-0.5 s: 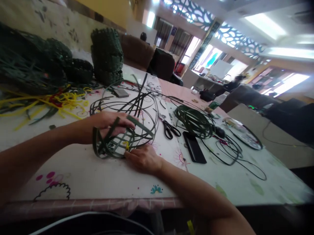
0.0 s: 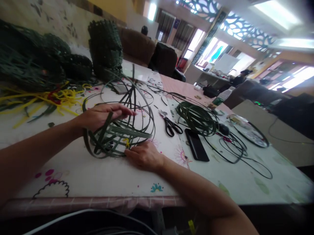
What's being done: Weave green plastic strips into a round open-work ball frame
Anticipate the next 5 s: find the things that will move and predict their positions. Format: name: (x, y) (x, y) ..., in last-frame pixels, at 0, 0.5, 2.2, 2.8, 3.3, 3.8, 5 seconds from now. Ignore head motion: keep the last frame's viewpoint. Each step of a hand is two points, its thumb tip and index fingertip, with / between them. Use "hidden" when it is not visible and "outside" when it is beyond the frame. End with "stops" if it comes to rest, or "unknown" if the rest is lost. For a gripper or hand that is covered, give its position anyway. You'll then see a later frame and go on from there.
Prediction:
green woven strip ball frame: (118, 127) (118, 128) (113, 131) (112, 130) (114, 131) (110, 118) (104, 90)
small yellow tie: (127, 142) (127, 142) (126, 149) (126, 148) hidden hidden (106, 94)
left hand: (125, 111)/(130, 113) (124, 115)/(126, 118) unknown
right hand: (131, 154)/(130, 157) (132, 155)/(131, 157) (130, 156)/(129, 158) (131, 156)/(131, 158) (131, 155)/(131, 158) (128, 138)/(126, 139) (119, 85)/(119, 99)

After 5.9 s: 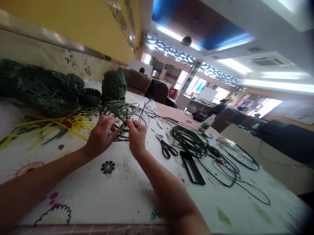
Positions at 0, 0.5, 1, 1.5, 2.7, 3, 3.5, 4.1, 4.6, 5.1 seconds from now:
green woven strip ball frame: (119, 119) (126, 121) (121, 148) (118, 150) (116, 149) (116, 150) (116, 149) (120, 138) (131, 125) (128, 124)
small yellow tie: (118, 127) (125, 135) (125, 167) (128, 167) (129, 163) (127, 164) (127, 168) (127, 157) (131, 134) (131, 142)
left hand: (119, 129)/(119, 124) (122, 136)/(121, 136) (124, 146)/(125, 146) (127, 164)/(124, 166) (129, 164)/(123, 164) (128, 161)/(127, 165) (126, 166)/(125, 169) (122, 129)/(122, 129) (127, 138)/(128, 134) (127, 144)/(127, 146)
right hand: (128, 120)/(126, 127) (127, 131)/(126, 137) (129, 176)/(129, 179) (130, 176)/(131, 180) (131, 175)/(131, 179) (131, 176)/(131, 180) (131, 176)/(131, 180) (131, 161)/(131, 165) (139, 132)/(137, 137) (142, 127)/(142, 133)

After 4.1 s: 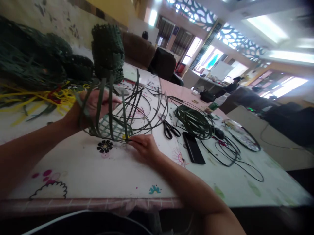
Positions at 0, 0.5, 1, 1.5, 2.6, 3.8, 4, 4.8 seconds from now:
green woven strip ball frame: (115, 116) (127, 100) (124, 100) (133, 99) (128, 104) (125, 103) stops
small yellow tie: (125, 137) (128, 112) (127, 121) hidden hidden hidden hidden hidden
left hand: (116, 105)/(117, 105) (123, 115)/(125, 112) (123, 123)/(123, 125) (81, 84)/(70, 77) (125, 120)/(124, 104) (124, 120)/(125, 113) (124, 121)/(124, 115) (120, 118)/(117, 118)
right hand: (129, 142)/(130, 145) (137, 109)/(136, 115) (141, 103)/(141, 110) (148, 102)/(147, 108) (129, 117)/(132, 126) (127, 118)/(126, 124) (126, 119)/(125, 125) (124, 121)/(120, 121)

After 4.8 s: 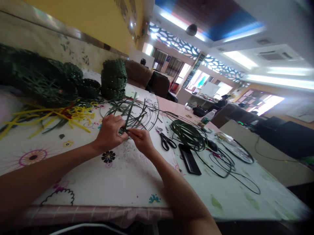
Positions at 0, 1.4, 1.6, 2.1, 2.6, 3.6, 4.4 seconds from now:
green woven strip ball frame: (128, 118) (124, 124) (122, 127) (128, 125) (130, 121) (127, 119) (128, 120)
left hand: (124, 131)/(122, 130) (125, 119)/(125, 109) (124, 120)/(122, 112) (127, 126)/(123, 123) (129, 128)/(130, 124) (129, 124)/(129, 122) (119, 118)/(122, 112)
right hand: (128, 133)/(124, 133) (138, 120)/(135, 118) (136, 123)/(133, 121) (137, 127)/(134, 126) (135, 127)/(134, 128) (133, 127)/(129, 126) unknown

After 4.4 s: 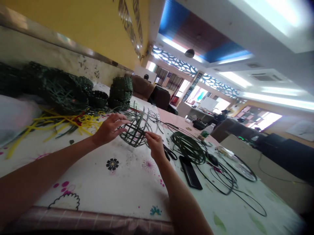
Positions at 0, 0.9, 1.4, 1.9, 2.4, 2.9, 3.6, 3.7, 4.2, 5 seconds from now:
green woven strip ball frame: (134, 129) (136, 127) (143, 126) (143, 126) (136, 128) stops
left hand: (127, 127)/(130, 122) (133, 133)/(134, 131) (127, 125)/(129, 119) (127, 129)/(130, 124) (134, 141)/(137, 139) (132, 141)/(132, 140) (133, 142)/(131, 143) (132, 142)/(130, 143) (132, 140)/(129, 143) (132, 139)/(129, 143)

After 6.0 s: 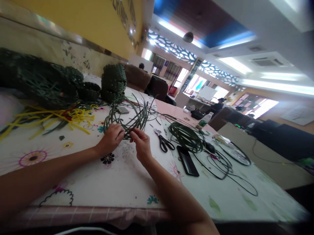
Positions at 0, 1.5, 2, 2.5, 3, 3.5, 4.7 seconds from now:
green woven strip ball frame: (127, 120) (130, 123) (130, 122) (130, 121) (136, 120) (132, 121) (131, 119)
left hand: (125, 131)/(122, 136) (129, 137)/(128, 138) (126, 132)/(123, 133) (123, 132)/(119, 135) (120, 124)/(122, 122) (128, 134)/(129, 129) (127, 137)/(128, 135)
right hand: (131, 132)/(130, 129) (130, 133)/(128, 137) (127, 137)/(126, 140) (128, 138)/(127, 142) (135, 133)/(135, 136) (130, 134)/(130, 138) (129, 134)/(126, 136)

